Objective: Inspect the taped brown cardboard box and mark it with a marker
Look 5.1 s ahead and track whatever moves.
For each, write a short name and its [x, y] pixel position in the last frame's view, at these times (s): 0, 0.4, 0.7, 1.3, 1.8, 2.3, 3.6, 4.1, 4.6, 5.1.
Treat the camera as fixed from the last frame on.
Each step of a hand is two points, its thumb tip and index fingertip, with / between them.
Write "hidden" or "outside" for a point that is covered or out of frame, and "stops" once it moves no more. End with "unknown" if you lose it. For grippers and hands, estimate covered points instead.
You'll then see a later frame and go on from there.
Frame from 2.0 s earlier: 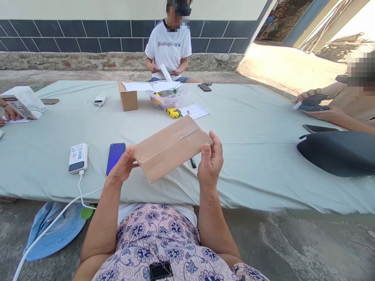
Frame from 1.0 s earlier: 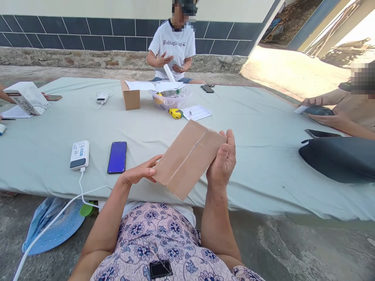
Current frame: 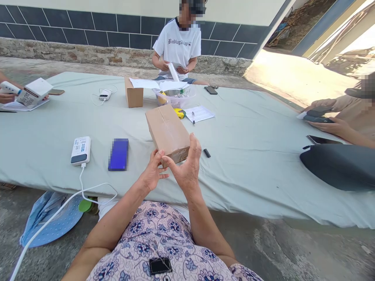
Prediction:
taped brown cardboard box: [168, 133] [169, 133] [169, 138] [167, 150] [164, 146] [162, 145] [163, 148] [166, 151] [171, 155] [164, 148]
right hand: [163, 154]/[191, 133] [171, 152]/[192, 133] [184, 149]/[187, 139] [176, 152]/[174, 147] [167, 157]/[163, 144] [161, 159]/[156, 146] [187, 150]/[200, 136] [204, 146]/[201, 145] [210, 144]/[205, 145] [194, 151]/[197, 137]

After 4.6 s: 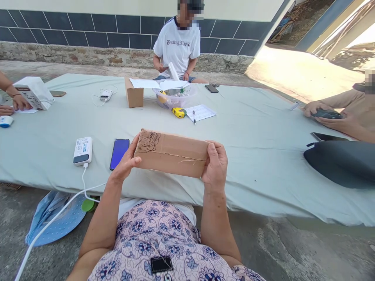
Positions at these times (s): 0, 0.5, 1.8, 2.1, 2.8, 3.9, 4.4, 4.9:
taped brown cardboard box: [172, 154] [164, 148] [168, 152] [168, 149] [159, 152] [163, 165] [163, 165] [154, 161]
left hand: [140, 155]/[143, 133] [129, 139]/[139, 142] [134, 143]/[130, 139] [131, 142]/[129, 139] [125, 141]/[128, 144] unknown
right hand: [210, 143]/[206, 144] [195, 150]/[197, 136] [213, 143]/[210, 159] [211, 143]/[208, 160] [195, 149]/[198, 138] [196, 154]/[189, 154] [193, 160]/[188, 154] [192, 165]/[188, 155]

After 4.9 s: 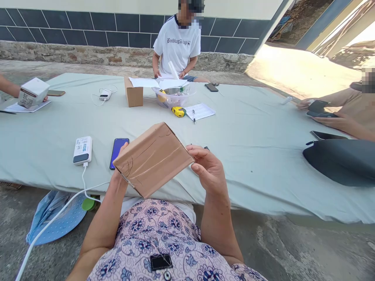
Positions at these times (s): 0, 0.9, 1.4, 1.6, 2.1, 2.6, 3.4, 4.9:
taped brown cardboard box: [154, 160] [155, 144] [152, 138] [157, 135] [166, 132] [156, 138] [152, 137] [166, 153]
left hand: [128, 144]/[132, 148] [128, 140]/[124, 142] [144, 146]/[119, 138] [148, 149]/[126, 143] [161, 154]/[141, 150] [154, 150]/[124, 137] [147, 152]/[135, 143] [156, 157]/[151, 156]
right hand: [191, 163]/[187, 154] [179, 160]/[183, 138] [186, 155]/[179, 145] [188, 156]/[181, 143] [172, 154]/[191, 136] [179, 152]/[183, 140] [169, 156]/[178, 143] [192, 149]/[193, 145]

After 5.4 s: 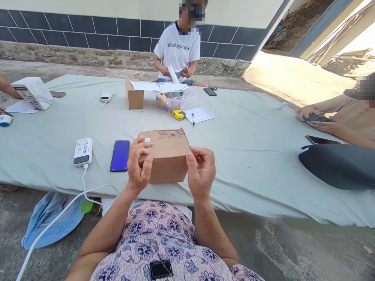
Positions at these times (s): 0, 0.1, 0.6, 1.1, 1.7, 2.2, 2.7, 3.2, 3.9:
taped brown cardboard box: [165, 155] [165, 156] [164, 152] [149, 145] [164, 146] [158, 149] [158, 152] [164, 149] [165, 157]
left hand: [149, 155]/[149, 155] [147, 154]/[149, 155] [146, 153]/[147, 153] [120, 147]/[122, 145] [134, 145]/[134, 145] [128, 143]/[132, 145] [126, 143]/[130, 150] [131, 143]/[136, 146] [135, 148]/[140, 140]
right hand: [189, 154]/[190, 150] [189, 154]/[190, 150] [186, 153]/[185, 146] [178, 150]/[176, 148] [193, 149]/[195, 138] [186, 153]/[187, 138] [187, 156]/[187, 139] [190, 156]/[192, 141] [196, 151]/[191, 144]

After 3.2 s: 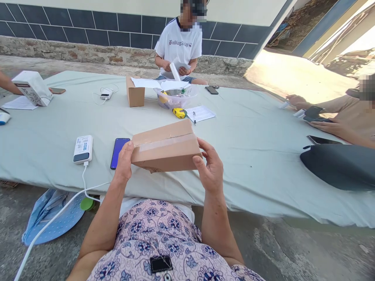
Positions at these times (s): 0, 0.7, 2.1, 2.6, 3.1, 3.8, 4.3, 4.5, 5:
taped brown cardboard box: [166, 147] [167, 155] [167, 151] [172, 154] [176, 155] [167, 150] [170, 146] [173, 150] [172, 153]
left hand: [132, 140]/[137, 143] [137, 146]/[141, 137] [130, 138]/[137, 134] [129, 152]/[141, 133] [144, 162]/[144, 135] [134, 142]/[145, 142] [137, 142]/[145, 142] [146, 148]/[144, 142] [149, 150]/[144, 139]
right hand: [193, 154]/[195, 139] [199, 149]/[193, 143] [203, 148]/[194, 144] [213, 146]/[199, 146] [216, 145]/[203, 147] [203, 148]/[196, 142] [200, 148]/[207, 137] [176, 153]/[204, 133] [181, 151]/[212, 132]

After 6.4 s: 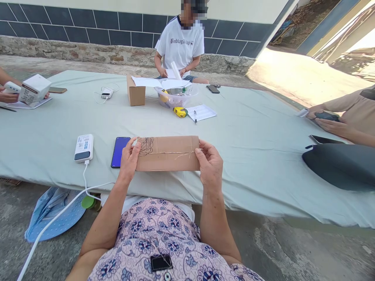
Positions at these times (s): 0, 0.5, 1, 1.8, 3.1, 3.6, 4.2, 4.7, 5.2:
taped brown cardboard box: [168, 154] [165, 155] [165, 153] [165, 151] [166, 146] [164, 146] [164, 145] [164, 145] [166, 147]
right hand: [196, 148]/[196, 141] [192, 152]/[195, 143] [193, 150]/[194, 143] [193, 149]/[195, 142] [177, 153]/[189, 137] [190, 152]/[191, 139] [190, 150]/[191, 140] [180, 163]/[181, 150] [186, 157]/[187, 151]

